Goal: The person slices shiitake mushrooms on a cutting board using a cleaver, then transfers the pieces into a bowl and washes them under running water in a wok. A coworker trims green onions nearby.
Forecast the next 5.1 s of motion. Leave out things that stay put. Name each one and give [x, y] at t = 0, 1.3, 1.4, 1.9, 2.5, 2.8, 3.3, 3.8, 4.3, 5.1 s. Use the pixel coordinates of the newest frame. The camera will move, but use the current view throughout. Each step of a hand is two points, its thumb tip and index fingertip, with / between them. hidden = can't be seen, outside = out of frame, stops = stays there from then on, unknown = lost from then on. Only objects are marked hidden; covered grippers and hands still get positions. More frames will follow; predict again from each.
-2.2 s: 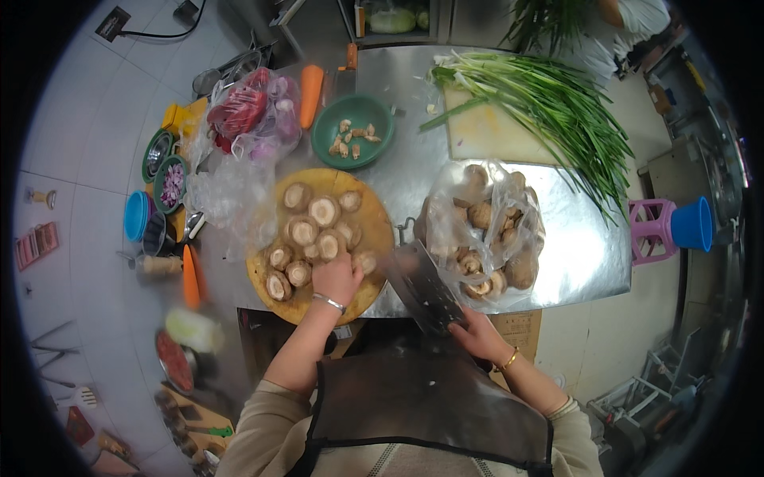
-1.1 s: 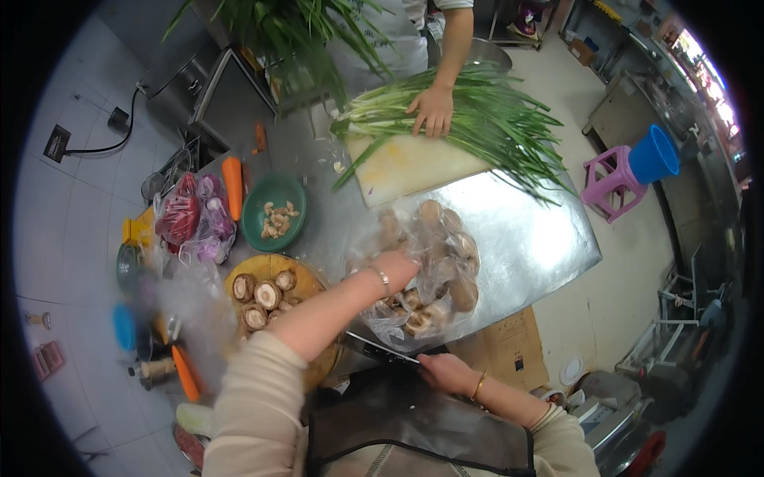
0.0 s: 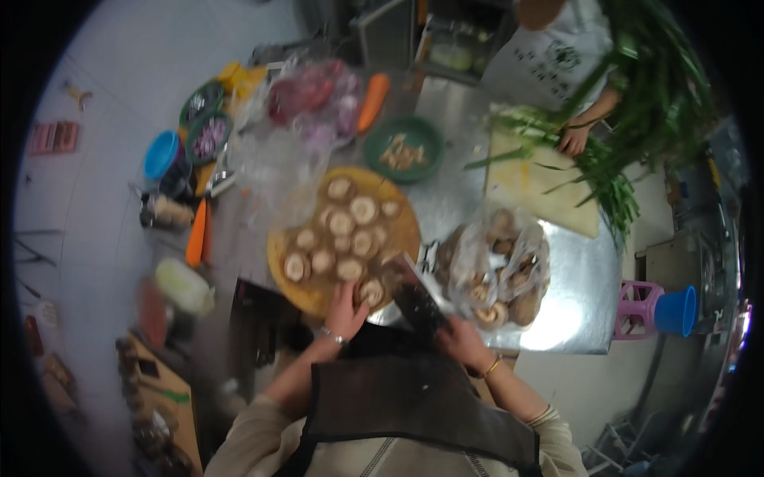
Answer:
cleaver with wooden handle: [417, 297] [421, 315] [419, 314] [415, 312] [410, 291] [451, 291] [464, 284] [469, 283] [440, 311] [445, 330]
shiitake mushroom: [371, 292] [362, 279] [363, 279] [371, 278] [371, 278] [371, 278] [463, 313] [436, 285] hidden hidden
left hand: [364, 305]/[354, 281] [370, 305]/[366, 297] [368, 306]/[366, 299] [347, 301]/[345, 292] [360, 287]/[353, 282] [391, 321]/[387, 299] [438, 335]/[437, 313] [428, 312]/[426, 298] [420, 260]/[429, 246] [474, 293]/[477, 279]
right hand: [441, 335]/[444, 328] [449, 348]/[450, 340] [443, 344]/[445, 336] [441, 341]/[442, 338] [436, 331]/[434, 319] [465, 332]/[467, 323] [478, 326]/[482, 324] [475, 328]/[480, 324] [455, 351]/[462, 350] [461, 361]/[463, 357]

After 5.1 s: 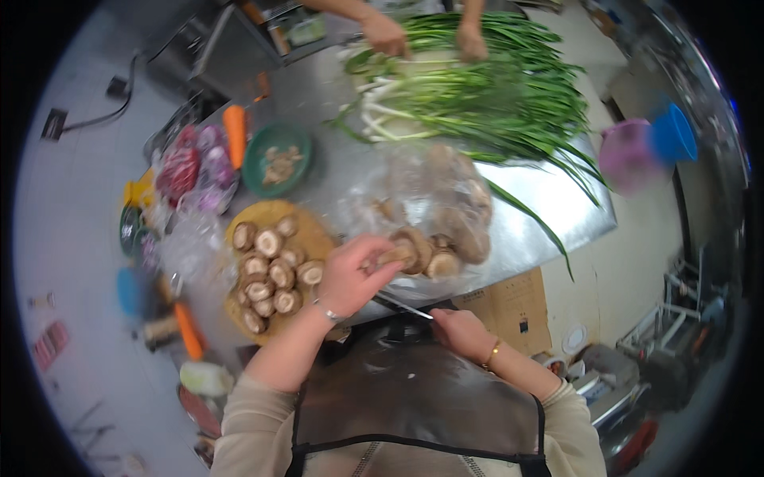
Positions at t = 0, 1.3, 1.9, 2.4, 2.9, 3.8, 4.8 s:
cleaver with wooden handle: [403, 306] [354, 312] [378, 280] [397, 294] [398, 309] [398, 300] [388, 274]
shiitake mushroom: [394, 254] [322, 311] [328, 299] [285, 301] stops
left hand: [387, 270]/[381, 255] [325, 323]/[316, 320] [329, 311]/[320, 313] [265, 249]/[257, 250] [388, 218]/[391, 213] [383, 246]/[381, 246] [344, 308]/[340, 301]
right hand: [436, 328]/[437, 323] [393, 330]/[396, 322] [414, 310]/[415, 304] [437, 320]/[443, 314] [442, 328]/[444, 323] [438, 319]/[442, 313] [421, 302]/[421, 296]

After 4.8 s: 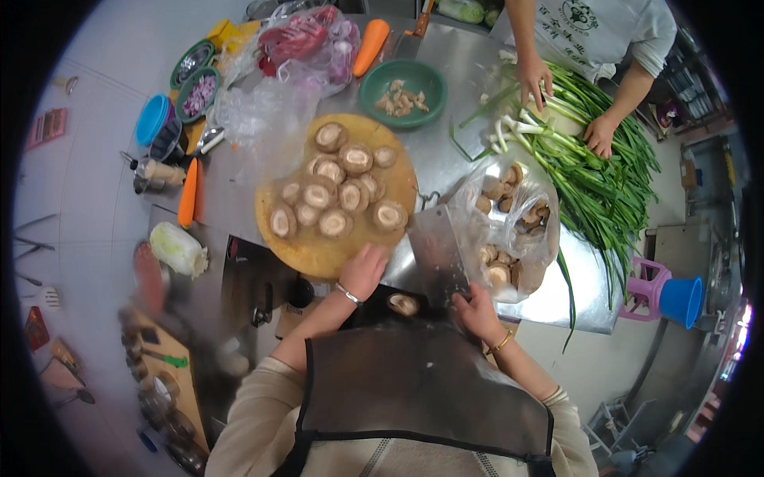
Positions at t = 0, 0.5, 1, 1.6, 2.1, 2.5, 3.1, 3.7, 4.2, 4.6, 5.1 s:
cleaver with wooden handle: [441, 256] [472, 263] [461, 293] [470, 301] [469, 296] [448, 310] [422, 310] [363, 270] [349, 263] [504, 325] [560, 287]
clear plastic bag of mushrooms: [504, 227] [504, 227] [507, 230] [489, 232] [498, 226] stops
shiitake mushroom: hidden hidden hidden [462, 189] [380, 221] [275, 296] [322, 248] [310, 244] stops
left hand: [382, 262]/[381, 254] [401, 272]/[403, 271] [492, 210]/[491, 206] [449, 208]/[450, 191] [381, 229]/[371, 191] [270, 293]/[277, 282] [327, 248]/[318, 247] [312, 245]/[307, 248] [307, 246]/[307, 243] [287, 251]/[289, 242] [362, 330]/[364, 324]
right hand: [455, 298]/[456, 293] [485, 307]/[489, 305] [482, 333]/[486, 332] [486, 335]/[490, 332] [488, 330]/[490, 327] [464, 338]/[466, 332] [443, 340]/[443, 332] [390, 294]/[393, 286] [374, 286]/[371, 280] [514, 356]/[517, 356] [569, 320]/[570, 303]

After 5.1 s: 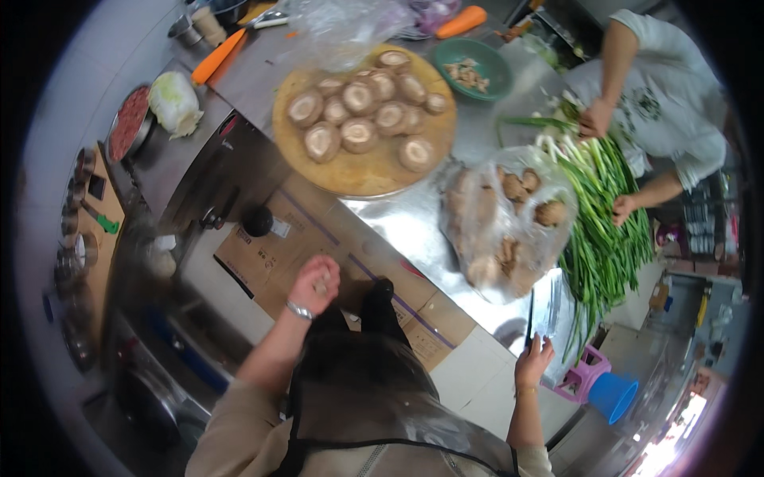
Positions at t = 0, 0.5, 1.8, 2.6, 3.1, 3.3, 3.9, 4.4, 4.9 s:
shiitake mushroom: [368, 247] [368, 247] [328, 266] [353, 178] [380, 155] [373, 161] [413, 138] [387, 86] [391, 82]
left hand: [321, 268]/[326, 262] [304, 307]/[307, 304] [316, 286]/[309, 270] [346, 181]/[348, 156] [350, 152]/[358, 141] [345, 151]/[349, 144] [466, 79]/[465, 74] [350, 38]/[371, 26] [500, 196]/[505, 207]
right hand: [525, 354]/[533, 337] [373, 276]/[384, 262] [316, 264]/[313, 261] [357, 157]/[349, 162] [359, 151]/[368, 145] [358, 160]/[368, 146] [390, 137]/[429, 130] [368, 114]/[413, 93] [517, 234]/[526, 225]

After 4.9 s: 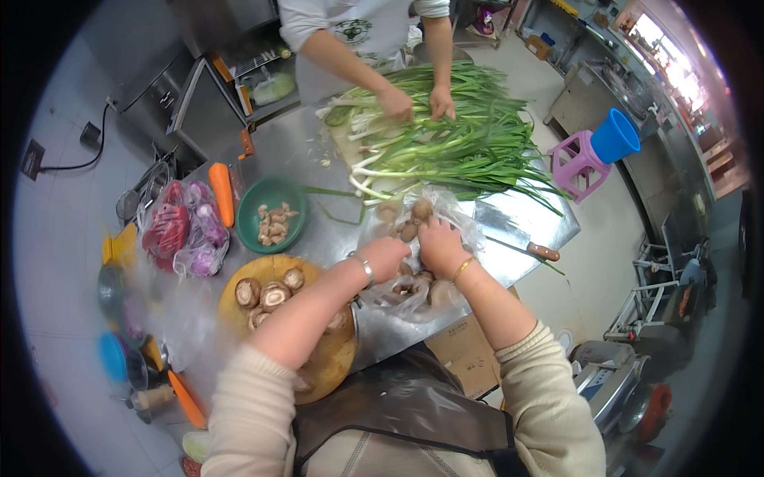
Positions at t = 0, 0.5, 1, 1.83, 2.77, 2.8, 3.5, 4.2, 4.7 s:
shiitake mushroom: hidden hidden [379, 267] [256, 336] hidden hidden hidden hidden hidden
left hand: [390, 261]/[402, 256] [386, 236]/[391, 219] [376, 288]/[369, 271] [220, 356]/[219, 352] [271, 200]/[270, 180] [288, 206]/[288, 184] [566, 453]/[568, 453] outside outside
right hand: [429, 248]/[425, 234] [423, 237]/[418, 235] [372, 276]/[369, 262] [256, 350]/[255, 339] [448, 408]/[454, 401] [452, 418]/[456, 412] outside outside outside

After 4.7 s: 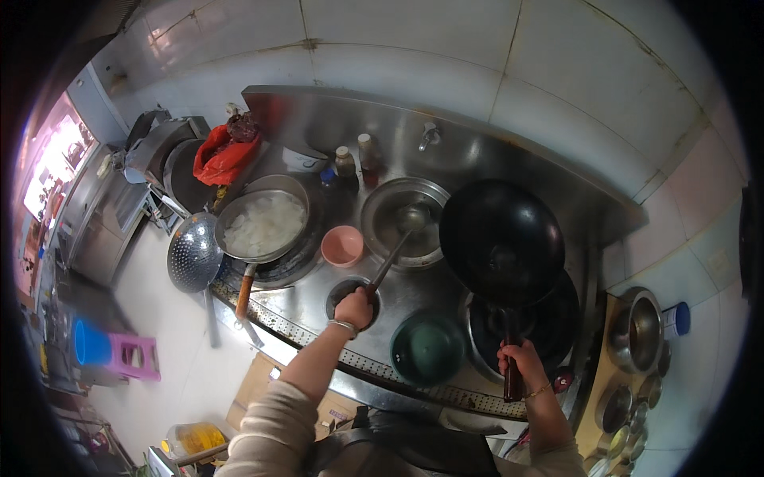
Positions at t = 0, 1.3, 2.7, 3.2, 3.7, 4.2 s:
black wok: [501, 243] [428, 221] [428, 221] hidden hidden hidden
long metal ladle: [392, 255] [519, 275] hidden hidden hidden hidden
green plastic bowl: [427, 348] [427, 348] [426, 351] [282, 436] outside outside
left hand: [369, 304]/[364, 295] [423, 366]/[425, 353] [398, 373]/[391, 363] outside unknown
right hand: [504, 348]/[503, 346] [466, 326]/[473, 319] [450, 369]/[448, 369] [313, 457]/[311, 450] outside outside

